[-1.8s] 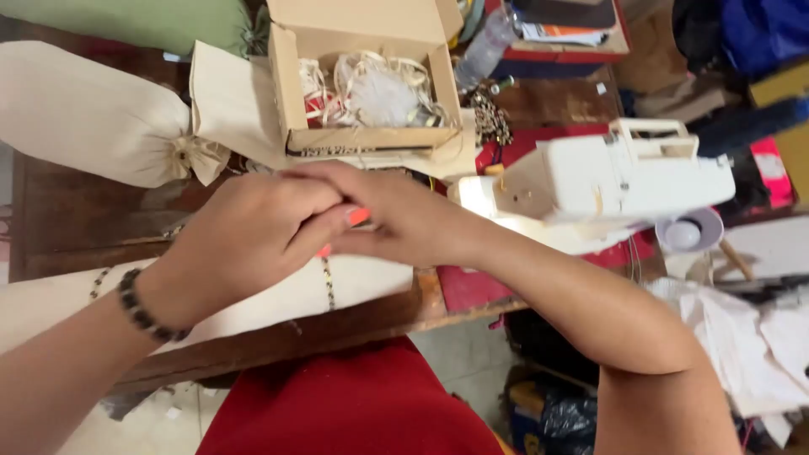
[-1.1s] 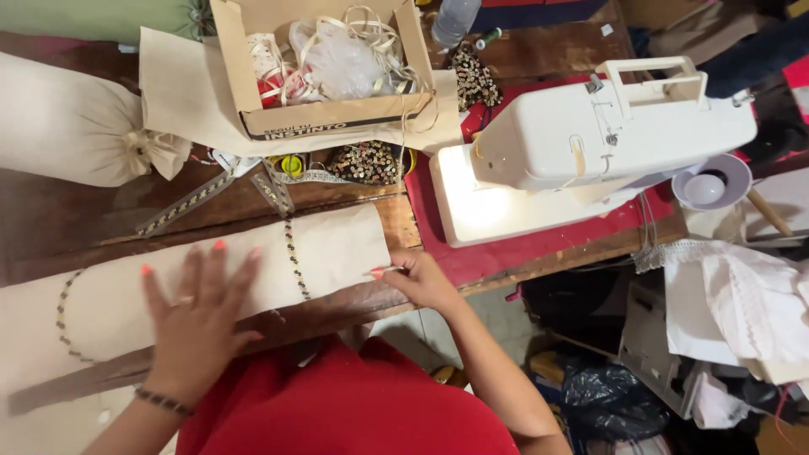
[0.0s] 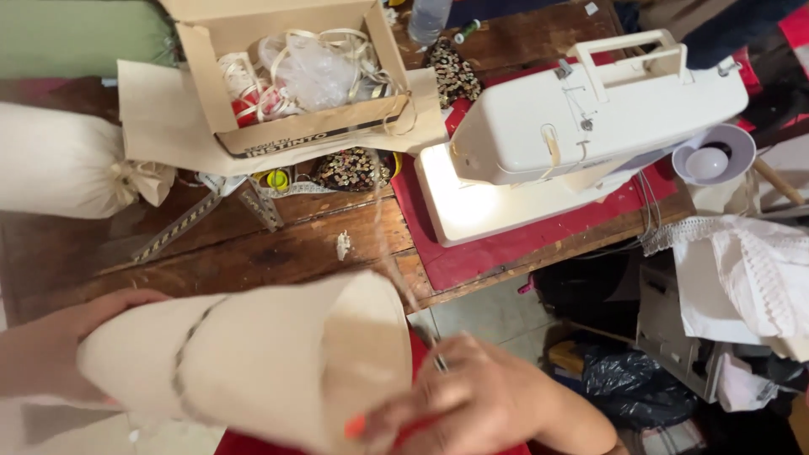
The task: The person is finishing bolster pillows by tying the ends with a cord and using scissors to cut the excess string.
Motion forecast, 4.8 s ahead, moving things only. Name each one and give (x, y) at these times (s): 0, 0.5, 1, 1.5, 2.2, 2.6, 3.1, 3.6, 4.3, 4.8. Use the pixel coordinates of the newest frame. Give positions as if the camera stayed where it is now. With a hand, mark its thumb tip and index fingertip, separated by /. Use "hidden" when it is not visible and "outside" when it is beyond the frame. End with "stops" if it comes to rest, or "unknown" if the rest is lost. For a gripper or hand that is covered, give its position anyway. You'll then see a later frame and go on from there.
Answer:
cream bolster pillow with beaded trim: (158, 356) (206, 347) (213, 332) (203, 340) (222, 321) (180, 306) (170, 305) (169, 306) (171, 304) (173, 294)
thin beige cord: (380, 221) (379, 173) (359, 174) (356, 181) (359, 177) (360, 189) (359, 180) (358, 179) (357, 182) (366, 186)
left hand: (126, 397)/(173, 296) (174, 378)/(200, 321) (324, 284)/(307, 239) (344, 314)/(329, 277) (335, 296)/(339, 280) (337, 293)/(338, 276) (328, 285)/(336, 269) (340, 299)/(340, 273) stops
right hand: outside/(411, 450) (386, 270)/(385, 265) (370, 318)/(361, 306) (335, 293)/(336, 281) (347, 290)/(342, 282) (336, 289)/(335, 285) (356, 266)/(362, 269) (357, 284)/(364, 295) (356, 295)/(357, 294) (359, 284)/(363, 272)

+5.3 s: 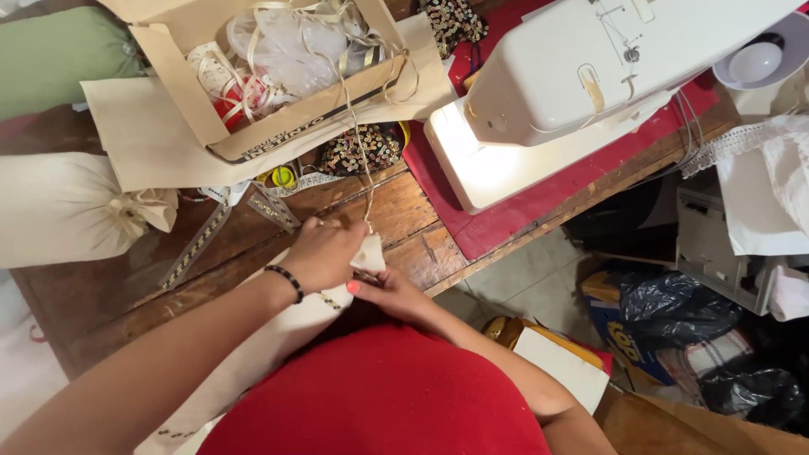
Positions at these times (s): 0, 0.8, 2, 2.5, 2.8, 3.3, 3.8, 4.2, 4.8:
cream bolster pillow with beaded trim: (247, 360) (212, 355) (213, 347) (204, 356) (206, 357) (207, 351) (214, 343) (215, 356) (213, 354)
left hand: (350, 265)/(357, 240) (373, 317)/(351, 255) (347, 285)/(342, 280) (337, 276)/(338, 270) (340, 283)/(337, 277) (340, 284)/(338, 275) (351, 285)/(347, 279) (349, 281)/(341, 275) (355, 276)/(348, 272)
right hand: (343, 288)/(336, 270) (382, 277)/(379, 267) (365, 275)/(363, 269) (359, 306)/(363, 307) (375, 299)/(372, 300) (367, 266)/(372, 275) (389, 259)/(392, 261) (380, 268)/(387, 269) (380, 268)/(380, 250)

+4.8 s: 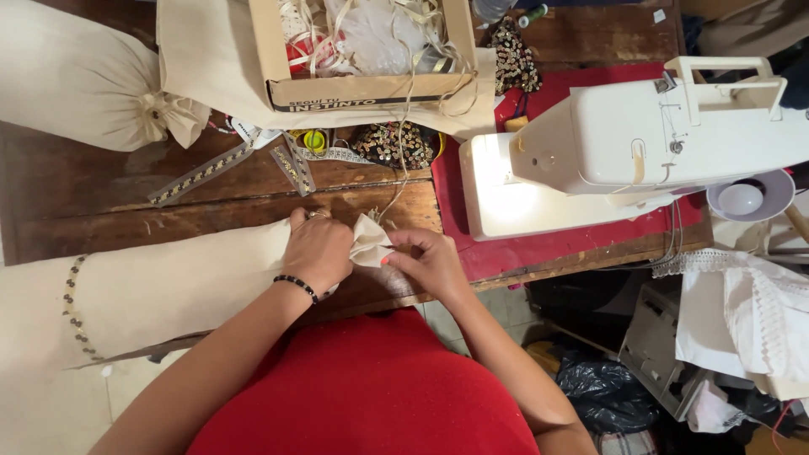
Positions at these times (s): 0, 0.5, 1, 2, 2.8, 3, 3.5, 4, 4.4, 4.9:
cream bolster pillow with beaded trim: (183, 286) (176, 278) (221, 287) (230, 293) (227, 288) (224, 289) (211, 283) (205, 276) (204, 280) (204, 273)
thin beige cord: (403, 171) (402, 165) (403, 165) (411, 185) (410, 182) (410, 179) (408, 179) (410, 181) stops
left hand: (347, 260)/(341, 254) (383, 268)/(384, 199) (397, 234)/(400, 233) (398, 250)/(394, 244) (398, 244)/(396, 235) (392, 239)/(396, 234) (402, 247)/(400, 242) (397, 237)/(395, 230) (382, 243)/(379, 238) (396, 246)/(388, 245)
right hand: (382, 258)/(386, 241) (391, 247)/(394, 236) (443, 233)/(443, 218) (411, 257)/(403, 257) (420, 256)/(405, 247) (404, 256)/(406, 230) (398, 257)/(405, 250) (401, 255)/(402, 260) (401, 254)/(398, 253) (407, 256)/(403, 258)

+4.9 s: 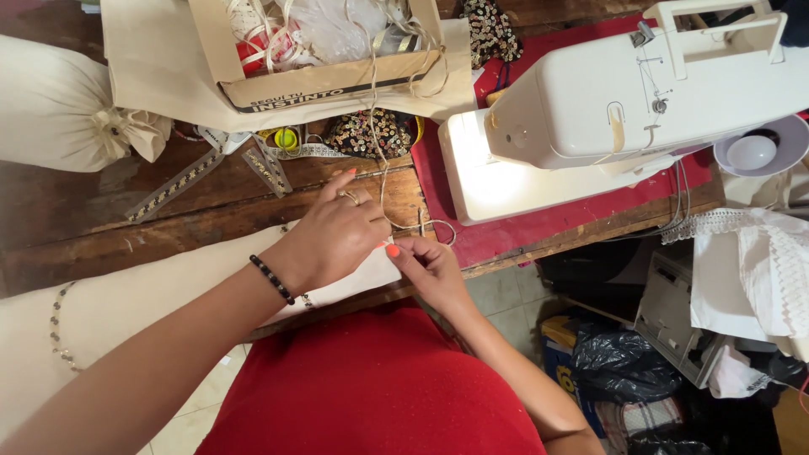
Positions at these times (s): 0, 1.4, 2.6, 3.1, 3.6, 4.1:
cream bolster pillow with beaded trim: (177, 288) (185, 295) (222, 268) (246, 254) (266, 261) (249, 263)
thin beige cord: (384, 177) (386, 167) (384, 174) (399, 165) (391, 164) (384, 162)
left hand: (377, 240)/(369, 240) (373, 268)/(364, 263) (454, 316)/(464, 301) (416, 287)/(413, 283) (426, 265)/(421, 264) (413, 242)/(407, 257)
right hand: (387, 250)/(384, 253) (389, 259)/(374, 238) (397, 279)/(392, 273) (420, 277)/(422, 280) (441, 253)/(439, 264) (437, 261)/(440, 241)

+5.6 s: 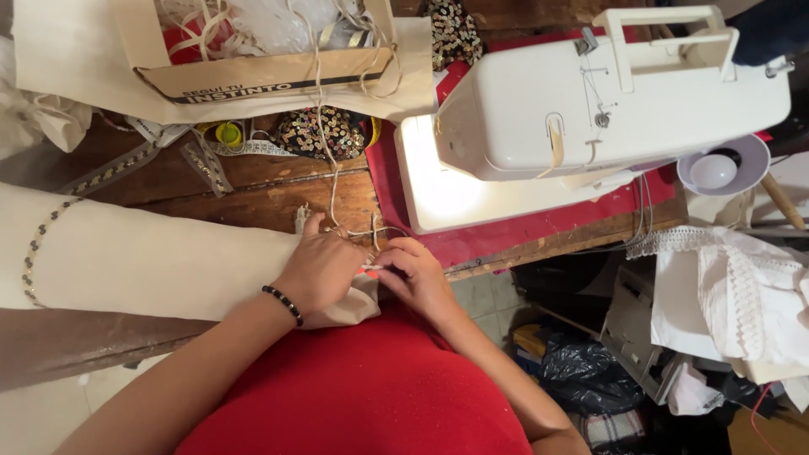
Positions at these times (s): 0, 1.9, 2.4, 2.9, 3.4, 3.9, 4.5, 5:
cream bolster pillow with beaded trim: (164, 265) (256, 258) (227, 258) (214, 241) stops
navy blue thread spool: (769, 32) outside outside (806, 432) (552, 450) (483, 399) (506, 335) (486, 328)
right hand: (374, 273)/(376, 264) outside unknown

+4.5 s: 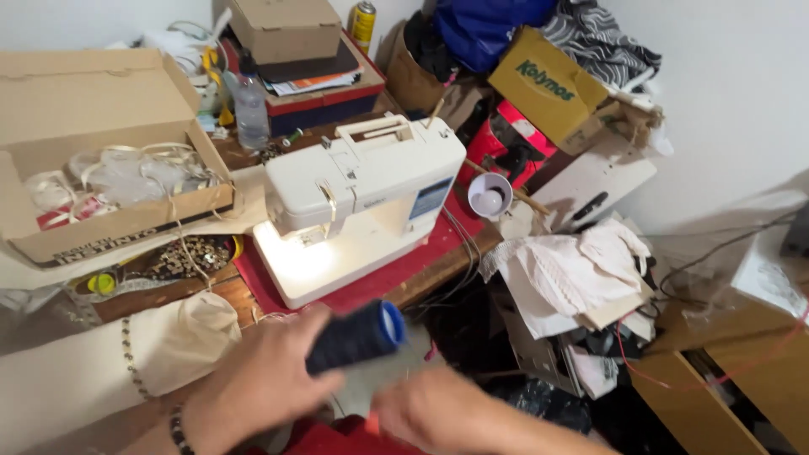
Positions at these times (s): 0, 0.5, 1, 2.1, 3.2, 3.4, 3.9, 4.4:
thin beige cord: (205, 278) (205, 278) (205, 278) (205, 278) (205, 278) (205, 278) (202, 273) (15, 115)
navy blue thread spool: (350, 337) (336, 337) (310, 263) outside hidden hidden hidden hidden
small lidded cardboard box: (286, 25) (286, 25) (286, 25) (284, 8) (284, 25) (278, 26) (276, 17) (276, 17)
left hand: (330, 395)/(335, 362) (327, 401)/(338, 366) (311, 285)/(321, 268) outside (234, 44)/(223, 39) (226, 164)/(199, 147) (159, 245)/(156, 203) outside
right hand: (382, 409)/(386, 400) (376, 387)/(376, 383) (389, 239)/(364, 233) outside (291, 8)/outside outside (226, 155)/(204, 156) (155, 96)/(150, 114)

